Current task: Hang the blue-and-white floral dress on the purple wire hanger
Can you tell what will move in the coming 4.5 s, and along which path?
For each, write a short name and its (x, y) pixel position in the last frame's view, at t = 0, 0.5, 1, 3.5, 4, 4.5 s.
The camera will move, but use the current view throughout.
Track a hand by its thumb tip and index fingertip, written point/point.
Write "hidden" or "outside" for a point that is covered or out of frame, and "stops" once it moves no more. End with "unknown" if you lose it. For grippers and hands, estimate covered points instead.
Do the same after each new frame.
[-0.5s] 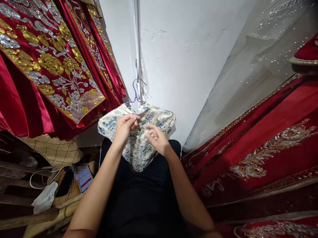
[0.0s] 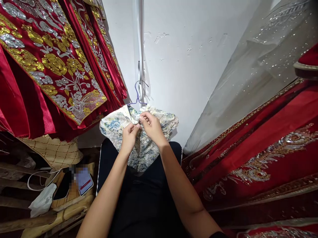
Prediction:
blue-and-white floral dress: (140, 136) (145, 134) (159, 134) (159, 164) (159, 166) (149, 148)
purple wire hanger: (139, 104) (139, 104) (144, 108) (141, 109) stops
left hand: (140, 125)/(139, 129) (147, 142)/(146, 145) (125, 116)/(126, 116) (150, 156)/(155, 149) (140, 153)/(140, 154) (137, 139)/(136, 143)
right hand: (141, 118)/(139, 119) (171, 108)/(168, 108) (213, 121)/(204, 119) unknown

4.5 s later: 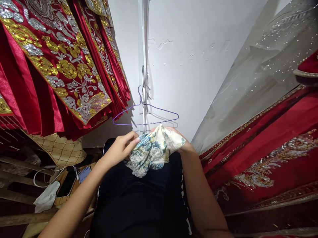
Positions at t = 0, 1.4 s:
blue-and-white floral dress: (152, 149) (140, 147)
left hand: (140, 141)/(139, 144) (117, 136)/(117, 135)

